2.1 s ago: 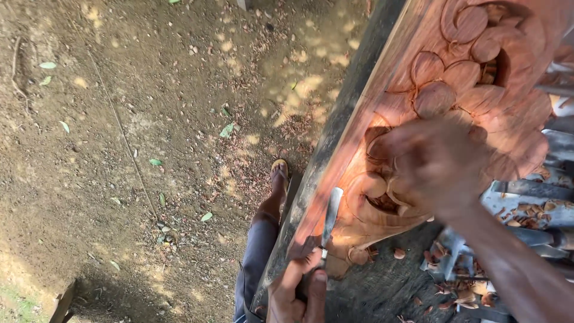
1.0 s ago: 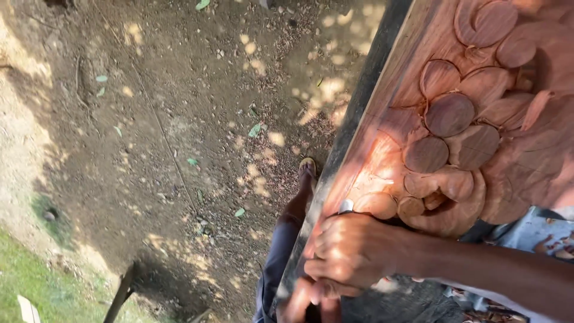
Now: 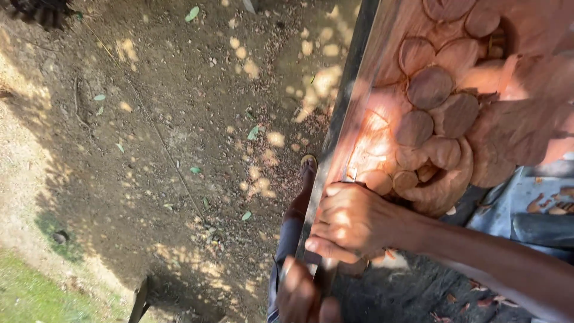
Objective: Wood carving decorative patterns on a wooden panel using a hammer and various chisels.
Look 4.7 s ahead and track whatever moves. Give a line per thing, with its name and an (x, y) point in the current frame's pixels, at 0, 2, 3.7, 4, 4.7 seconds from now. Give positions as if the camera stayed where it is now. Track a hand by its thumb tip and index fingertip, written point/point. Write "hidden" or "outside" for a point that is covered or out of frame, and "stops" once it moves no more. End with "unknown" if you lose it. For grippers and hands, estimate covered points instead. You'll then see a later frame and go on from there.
flat steel chisel with dark handle: (333, 247) (337, 217) (346, 207) (336, 226) (337, 232)
left hand: (328, 293)/(321, 274) (339, 242)/(337, 232) (344, 240)/(337, 236) unknown
right hand: (313, 248)/(333, 242) (324, 259)/(321, 230) (331, 242)/(329, 223) (328, 256)/(333, 239) (334, 257)/(330, 236)

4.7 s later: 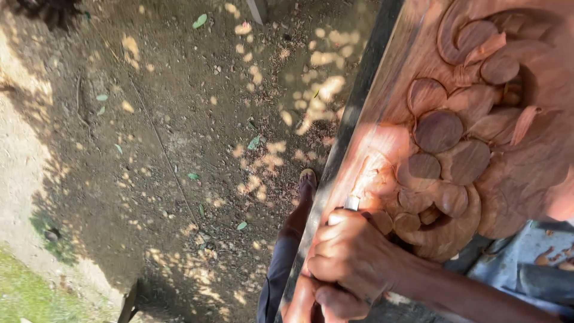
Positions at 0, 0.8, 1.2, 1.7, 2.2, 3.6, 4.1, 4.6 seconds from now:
flat steel chisel with dark handle: (332, 263) (327, 282) (351, 236) (343, 249) (340, 259) (347, 240) (350, 233) (341, 274)
left hand: (330, 282)/(315, 251) (340, 311)/(321, 312) (337, 312)/(333, 313) (342, 283)/(333, 267) (343, 284)/(347, 265) (345, 271)/(339, 261) outside/(349, 319) (330, 305)/(336, 288)
right hand: (326, 294)/(324, 268) (326, 267)/(338, 249) (323, 265)/(339, 250) (332, 288)/(355, 265) (329, 279)/(336, 272) (361, 251)/(355, 239) (413, 286)/(391, 257) (358, 234)/(375, 199)

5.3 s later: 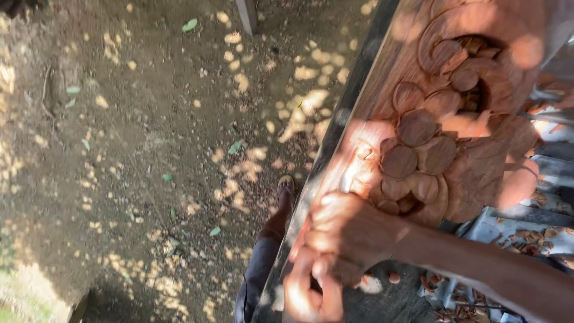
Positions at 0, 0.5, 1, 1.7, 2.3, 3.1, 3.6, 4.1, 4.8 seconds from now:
flat steel chisel with dark handle: (326, 247) (334, 232) (331, 226) (338, 228) (339, 219) (329, 218) (334, 222) (332, 219) (346, 224)
left hand: (332, 264)/(330, 254) (340, 256)/(328, 228) (334, 242)/(324, 218) (307, 271)/(299, 247) (333, 265)/(311, 258) (328, 241)/(324, 242) (331, 236)/(325, 247) (331, 245)/(327, 238) (336, 246)/(349, 247)
right hand: (318, 278)/(320, 249) (323, 258)/(336, 242) (322, 259)/(316, 251) (321, 239)/(326, 236) (321, 232)/(337, 225) (320, 251)/(331, 228) (317, 248)/(340, 231) (328, 239)/(344, 224) (327, 237)/(344, 227)

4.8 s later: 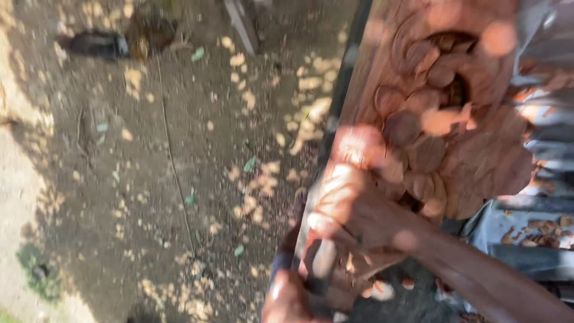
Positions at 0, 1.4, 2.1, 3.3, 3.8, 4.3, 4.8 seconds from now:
flat steel chisel with dark handle: (332, 231) (333, 225) (336, 251) (329, 224) (329, 224) (326, 236) (330, 213)
left hand: (325, 253)/(331, 254) (341, 258)/(332, 259) (349, 279)/(330, 290) (327, 256)/(321, 260) (327, 252)/(318, 254) (335, 282)/(320, 268) (330, 248)/(325, 236)
right hand: (316, 245)/(333, 234) (316, 249)/(320, 248) (331, 260)/(336, 243) (309, 241)/(323, 232) (316, 242)/(333, 225) (312, 233)/(335, 225) (321, 238)/(342, 222)

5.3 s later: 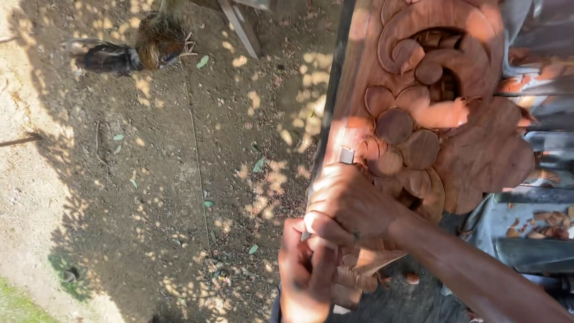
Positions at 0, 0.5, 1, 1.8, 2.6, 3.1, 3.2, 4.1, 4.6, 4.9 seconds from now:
flat steel chisel with dark handle: (326, 208) (325, 203) (326, 205) (333, 224) (331, 218) (332, 215) (331, 222) (330, 218) (327, 207) (322, 201)
left hand: (327, 237)/(323, 227) (326, 238)/(323, 231) (323, 230)/(319, 221) (346, 260)/(346, 240) (343, 246)/(348, 242) (338, 251)/(335, 245) (342, 251)/(344, 245) (336, 240)/(333, 232) (329, 235)/(329, 228) (331, 232)/(324, 225)
right hand: (311, 224)/(334, 215) (319, 235)/(337, 214) (310, 225)/(333, 214) (313, 240)/(342, 229) (313, 237)/(331, 224) (313, 237)/(331, 226) (315, 238)/(334, 227) (314, 229)/(336, 220) (320, 228)/(339, 221) (323, 237)/(335, 225)

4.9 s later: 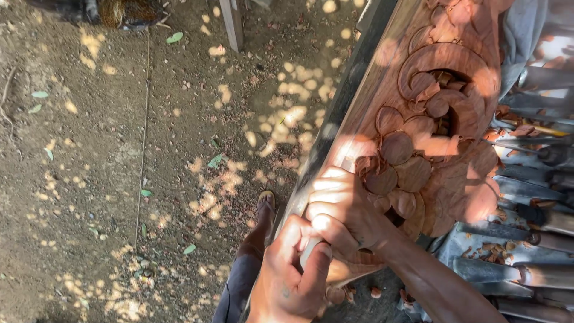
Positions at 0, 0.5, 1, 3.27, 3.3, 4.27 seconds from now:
flat steel chisel with dark handle: (325, 215) (320, 232) (328, 214) hidden hidden (293, 283)
left hand: (326, 248)/(319, 240) (317, 261)/(312, 265) (320, 245)/(319, 241) (335, 220)/(326, 179) (310, 238)/(300, 200) unknown
right hand: (330, 254)/(335, 241) (304, 248)/(327, 241) (310, 242)/(333, 224) unknown

